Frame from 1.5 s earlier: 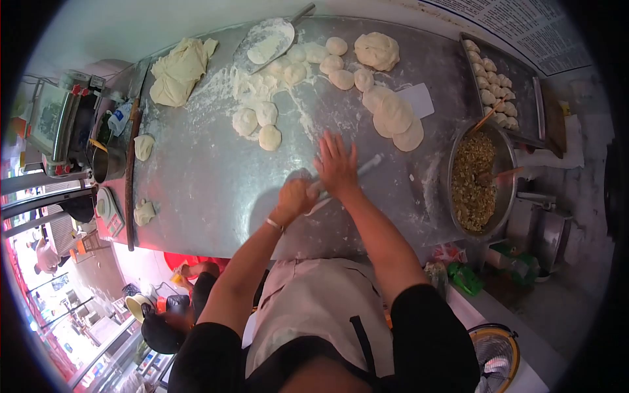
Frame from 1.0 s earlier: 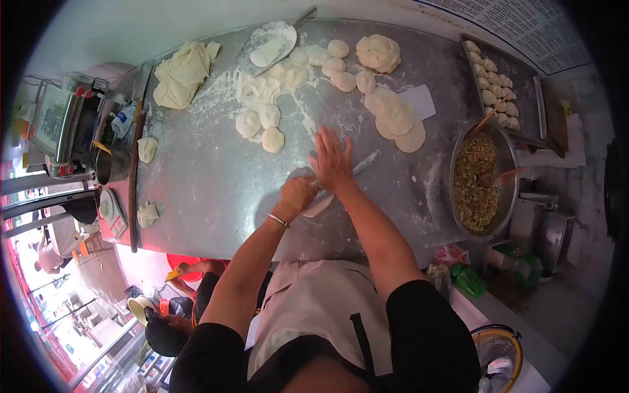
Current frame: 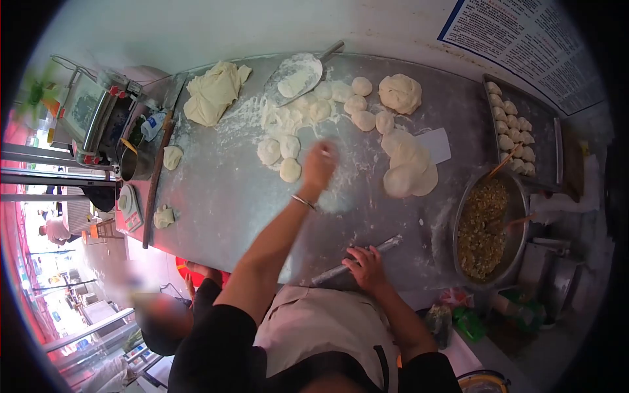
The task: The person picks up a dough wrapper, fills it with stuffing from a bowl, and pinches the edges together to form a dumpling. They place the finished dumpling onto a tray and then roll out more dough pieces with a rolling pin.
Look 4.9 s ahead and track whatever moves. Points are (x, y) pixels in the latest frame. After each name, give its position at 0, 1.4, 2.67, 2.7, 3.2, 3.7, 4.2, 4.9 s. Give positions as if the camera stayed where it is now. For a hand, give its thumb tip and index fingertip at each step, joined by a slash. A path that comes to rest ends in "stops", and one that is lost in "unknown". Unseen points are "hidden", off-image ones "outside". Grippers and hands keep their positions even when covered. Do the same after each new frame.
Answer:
metal rolling pin: (358, 260) (360, 254) (354, 234) (355, 240) (359, 251) (374, 236) (368, 226) (367, 249)
round dough piece: (289, 146) (325, 232) (329, 227) (328, 231) (398, 148) stops
round dough piece: (268, 151) (268, 151) (268, 151) (268, 151) (307, 192) (346, 233) (341, 228) (328, 235)
left hand: (332, 155)/(327, 145) (319, 233)/(322, 227) (322, 226)/(318, 219) (322, 228)/(317, 220) (271, 146)/(260, 142) (346, 228)/(345, 220) (342, 230)/(342, 225) (323, 224)/(325, 221)
right hand: (351, 269)/(347, 260) (348, 251)/(356, 227) (336, 224)/(348, 203) (339, 235)/(350, 214) (353, 260)/(347, 252) (356, 234)/(365, 211) (350, 209)/(362, 186) (354, 252)/(362, 230)

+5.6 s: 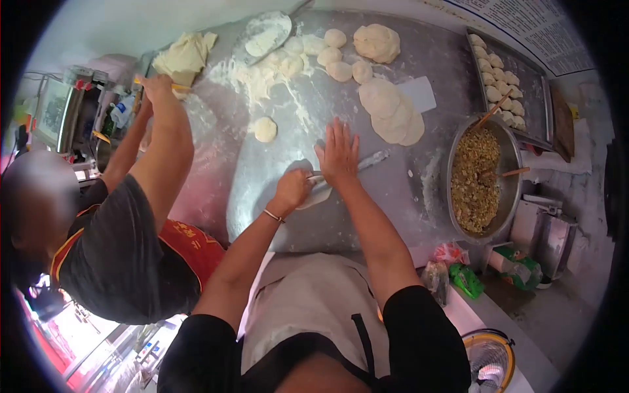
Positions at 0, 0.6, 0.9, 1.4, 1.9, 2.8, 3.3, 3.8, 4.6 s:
metal rolling pin: (344, 171) (355, 209) (366, 194) (358, 204) (359, 211) (359, 200) (356, 200) (358, 215) (357, 177)
round dough piece: (314, 194) (378, 105) (378, 105) (378, 105) (378, 105) (378, 105) (378, 105) (378, 105) hidden
round dough piece: (338, 71) (343, 72) (329, 152) (319, 196) (321, 147) (330, 197) (324, 196) (351, 176) (386, 111)
round dough piece: (264, 129) (264, 129) (264, 129) (264, 129) (264, 129) (264, 129) (264, 129) (264, 129) (332, 191)
left hand: (315, 186)/(310, 182) (343, 68)/(341, 60) (331, 154)/(327, 141) (317, 191)/(317, 183) (313, 139)/(310, 133) (324, 201)/(324, 196) (312, 196)/(316, 190) (354, 159)/(352, 154) (334, 179)/(330, 175)
right hand: (319, 155)/(332, 130) (344, 224)/(340, 212) (348, 208)/(352, 180) (340, 203)/(344, 178) (344, 228)/(341, 208) (342, 202)/(345, 177) (337, 197)/(345, 171) (349, 230)/(349, 208) (331, 152)/(340, 127)

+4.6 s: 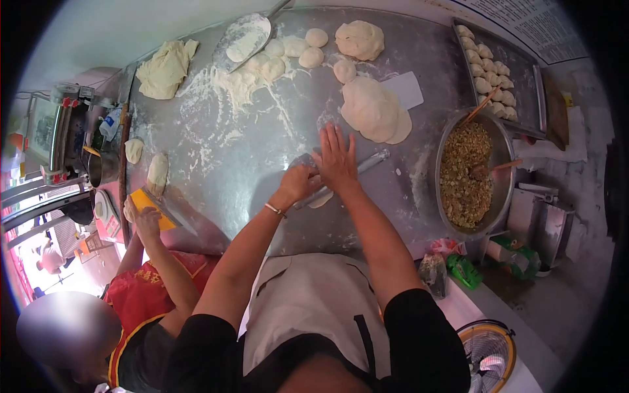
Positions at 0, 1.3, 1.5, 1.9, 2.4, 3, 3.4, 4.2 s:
metal rolling pin: (343, 179) (343, 203) (343, 198) (347, 224) (348, 226) (354, 201) (341, 176) (338, 195)
round dough piece: (318, 195) (311, 199) (311, 205) (296, 209) (296, 201) (368, 106) stops
round dough piece: (344, 70) (344, 70) (344, 70) (344, 70) (344, 70) (324, 103) (311, 187) (309, 198)
left hand: (320, 182)/(316, 178) (300, 195)/(297, 195) (308, 206)/(307, 203) (289, 207)/(292, 204) (299, 189)/(301, 186) (328, 99)/(326, 86) (321, 187)/(318, 183) (303, 199)/(302, 196)
right hand: (316, 156)/(324, 129) (326, 202)/(334, 177) (322, 195)/(327, 170) (337, 233)/(342, 211) (337, 244)/(337, 218) (342, 216)/(338, 202) (318, 161)/(324, 138) (318, 190)/(322, 166)

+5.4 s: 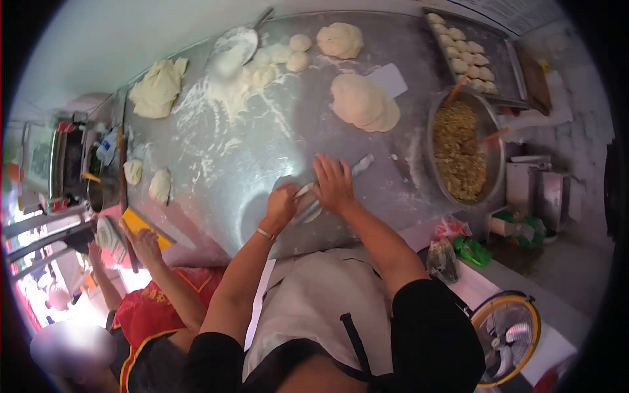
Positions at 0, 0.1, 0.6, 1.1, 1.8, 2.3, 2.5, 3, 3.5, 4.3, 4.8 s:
metal rolling pin: (334, 189) (345, 205) (286, 92) stops
wooden filling spoon: (488, 140) (488, 140) (488, 140) (489, 150) (475, 166) (489, 153) (472, 172) (474, 173) (486, 149) (490, 155) (475, 145)
round dough piece: (308, 201) (307, 207) (270, 201) (408, 214) (417, 230) (406, 223) (410, 219) (434, 225) (466, 240) (471, 227) (468, 222)
left hand: (297, 197)/(299, 192) (297, 205)/(298, 197) (251, 212)/(258, 189) (400, 219)/(398, 197) (415, 240)/(410, 216) (403, 232)/(399, 213) (407, 228)/(403, 210) (438, 235)/(427, 217) (467, 247)/(460, 235) (476, 236)/(465, 220) (468, 230)/(460, 217)
right hand: (311, 187)/(317, 163) (335, 220)/(332, 201) (390, 169)/(386, 162) (498, 153)/(492, 147) (489, 170)/(479, 161) (497, 165)/(493, 154) (483, 181)/(476, 169) (489, 171)/(476, 166) (502, 148)/(494, 143) (499, 156)/(490, 154) (490, 143)/(478, 140)

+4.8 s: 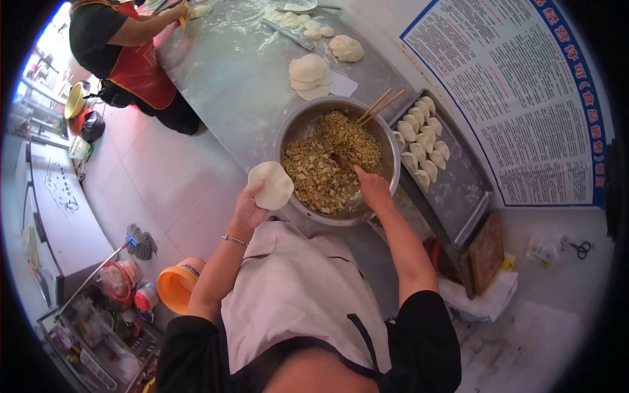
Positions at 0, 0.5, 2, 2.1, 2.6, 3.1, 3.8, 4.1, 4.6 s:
wooden filling spoon: (350, 166) (332, 189) hidden hidden hidden hidden hidden hidden hidden
round dough piece: (270, 186) (278, 192) (325, 176) (327, 178) (345, 183) (358, 185) (361, 191) stops
left hand: (260, 180)/(269, 173) (264, 187)/(269, 179) (302, 165)/(324, 157) (304, 165)/(326, 158) (360, 191)/(357, 175) (361, 188)/(357, 170) (376, 203)/(366, 164) (380, 208)/(371, 168) (342, 172)/(359, 169)
right hand: (367, 182)/(357, 167) (340, 193)/(331, 185) (355, 193)/(349, 191) (352, 196)/(346, 194) (355, 189)/(354, 181) (371, 188)/(373, 172) (370, 194)/(365, 182) (367, 188)/(359, 182) (382, 197)/(371, 163)

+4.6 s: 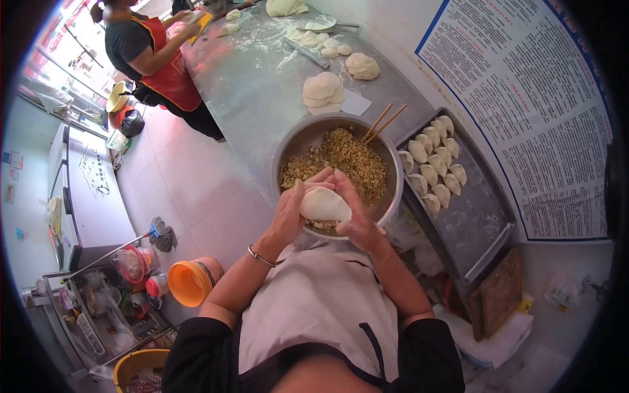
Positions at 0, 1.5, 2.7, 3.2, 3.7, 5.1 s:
wooden filling spoon: hidden (380, 211) (355, 197) (340, 176) (323, 204) (365, 232)
round dough piece: (321, 86) (321, 86) (326, 79) (252, 120) (265, 194) (315, 187)
round dough piece: (325, 205) (444, 225) stops
left hand: (306, 182)/(329, 182) (360, 154)/(357, 145) (316, 84)/(315, 81) (235, 119)/(251, 111) (254, 188)/(260, 182) (297, 171)/(319, 171)
right hand: (340, 210)/(339, 175) (443, 227)/(449, 218) (367, 211)/(367, 202) (356, 194)/(348, 181) (332, 211)/(324, 205) (333, 202)/(329, 198)

